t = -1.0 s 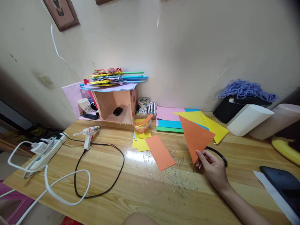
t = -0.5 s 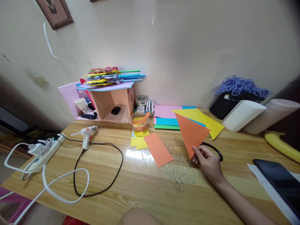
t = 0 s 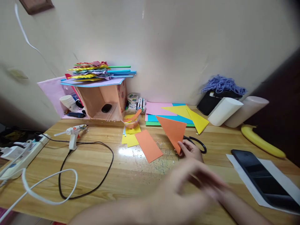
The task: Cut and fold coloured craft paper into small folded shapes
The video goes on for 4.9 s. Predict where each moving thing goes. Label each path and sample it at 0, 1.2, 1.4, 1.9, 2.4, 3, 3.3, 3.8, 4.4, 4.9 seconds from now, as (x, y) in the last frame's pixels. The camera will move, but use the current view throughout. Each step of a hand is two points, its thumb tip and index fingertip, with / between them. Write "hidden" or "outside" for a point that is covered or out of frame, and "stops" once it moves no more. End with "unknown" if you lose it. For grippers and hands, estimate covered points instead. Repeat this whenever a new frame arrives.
orange folded paper triangle: (173, 131) (202, 118) (202, 119) (197, 116) (192, 119) stops
orange paper rectangle: (149, 146) (149, 146) (149, 146) (149, 146) (149, 145) (149, 135) (140, 125) (133, 130) stops
clear plastic tub of paper scraps: (131, 121) (131, 121) (131, 121) (131, 121) (131, 121) (132, 119) (128, 109) (132, 121) stops
blue paper sheet: (162, 119) (162, 119) (162, 119) (162, 119) (162, 119) (162, 119) (162, 119) (162, 119) (163, 117) (163, 111)
left hand: (188, 180)/(194, 174) (150, 148)/(150, 145) (150, 148)/(151, 145) (146, 147)/(148, 146) (138, 143)/(139, 139) (131, 125)/(132, 124) (126, 116)/(129, 116) (129, 125)/(131, 124) (159, 125)/(160, 129) (154, 123)/(156, 126)
right hand: (179, 143)/(180, 149) (199, 123)/(198, 125) (198, 124)/(201, 130) (193, 122)/(201, 127) (158, 135)/(162, 133) (150, 134)/(154, 136) (143, 125)/(146, 127) (152, 119)/(152, 119) (169, 121)/(169, 121) (173, 118)/(171, 118)

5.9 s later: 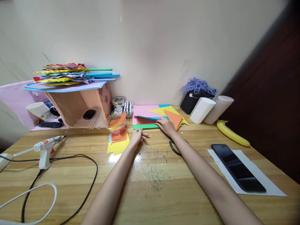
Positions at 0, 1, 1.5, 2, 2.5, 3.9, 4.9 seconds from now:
blue paper sheet: (149, 118) (147, 116) (157, 101) (174, 91) (155, 187) (142, 166) (148, 150)
left hand: (143, 129)/(144, 130) (138, 124)/(139, 125) (138, 125)/(140, 127) (139, 126)/(142, 128) (116, 134)/(130, 142) (126, 144)/(128, 144) (127, 147)/(130, 144)
right hand: (156, 123)/(155, 123) (158, 122)/(155, 122) (171, 111)/(173, 110) (178, 106)/(179, 104) (172, 157)/(171, 165) (168, 175)/(162, 169) (171, 144)/(170, 148)

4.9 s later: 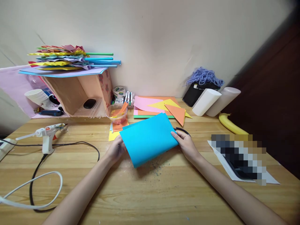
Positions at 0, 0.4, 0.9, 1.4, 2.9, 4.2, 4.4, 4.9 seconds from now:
blue paper sheet: (149, 139) (147, 160) (150, 158) (157, 152) (152, 153) (140, 116) (139, 116) (133, 127)
left hand: (128, 135)/(131, 132) (137, 146)/(141, 143) (141, 142)/(144, 147) (143, 142)/(147, 147) (140, 141)/(144, 142) (120, 95)/(126, 93) (120, 97)/(126, 94) (115, 100)/(116, 104)
right hand: (172, 133)/(171, 137) (168, 139)/(169, 144) (168, 137)/(168, 130) (166, 139)/(162, 133) (164, 140)/(159, 139) (150, 107)/(146, 100) (148, 107)/(145, 100) (151, 103)/(146, 97)

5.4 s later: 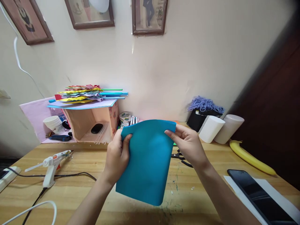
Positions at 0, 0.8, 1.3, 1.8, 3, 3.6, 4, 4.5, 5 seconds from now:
blue paper sheet: (146, 161) (142, 162) (151, 145) (147, 142) (144, 125) (140, 124) (139, 123) (143, 126) (161, 109)
left hand: (130, 136)/(130, 139) (127, 131)/(129, 132) (140, 140)/(144, 142) (135, 136)/(135, 143) (130, 132)/(131, 132) (127, 130)/(128, 133) (126, 130)/(127, 131) (127, 131)/(128, 134) (148, 141)/(148, 145)
right hand: (167, 130)/(161, 128) (159, 136)/(154, 137) (167, 128)/(165, 129) (160, 133)/(158, 138) (156, 135)/(156, 140) (151, 152)/(151, 140) (154, 148)/(159, 147) (153, 149)/(159, 154) (152, 139)/(151, 143)

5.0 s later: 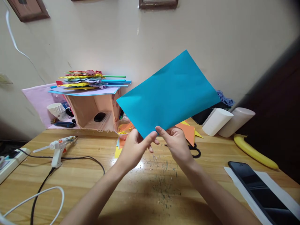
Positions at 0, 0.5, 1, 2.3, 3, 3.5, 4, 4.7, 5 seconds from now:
blue paper sheet: (168, 96) (158, 102) (146, 96) (152, 120) (165, 121) (164, 119) (166, 119) (164, 121) (164, 116)
left hand: (152, 128)/(152, 133) (149, 133)/(147, 145) (143, 129)/(141, 141) (130, 142)/(123, 152) (126, 130)/(127, 132) (135, 132)/(135, 135) (126, 129)/(127, 130) (127, 130)/(129, 138) (128, 121)/(132, 127)
right hand: (157, 127)/(155, 132) (164, 121)/(163, 130) (168, 120)/(165, 121) (185, 116)/(183, 119) (183, 122)/(188, 123) (181, 122)/(188, 123) (184, 121)/(192, 123) (182, 123)/(199, 127) (180, 118)/(185, 118)

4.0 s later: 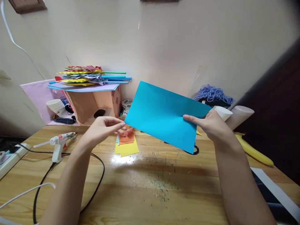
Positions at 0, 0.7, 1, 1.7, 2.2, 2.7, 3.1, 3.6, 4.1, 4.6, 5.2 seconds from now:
blue paper sheet: (165, 116) (163, 117) (163, 112) (151, 183) (147, 159) (158, 146) (174, 139) (166, 142) (148, 121) (156, 136) (153, 153)
left hand: (125, 125)/(126, 126) (126, 126)/(128, 134) (127, 118)/(131, 124) (145, 146)/(140, 151) (149, 133)/(149, 137) (145, 136)/(144, 141) (139, 135)/(141, 141) (149, 133)/(149, 130) (127, 116)/(127, 121) (151, 135)/(146, 121) (161, 142)/(163, 133)
right hand: (183, 117)/(191, 120) (181, 120)/(198, 124) (180, 115)/(184, 115) (157, 130)/(155, 130) (152, 130)/(151, 132) (168, 118)/(168, 121) (197, 105)/(199, 105) (182, 113)/(183, 114) (174, 128)/(169, 128) (164, 128)/(163, 131) (152, 134)/(153, 136)

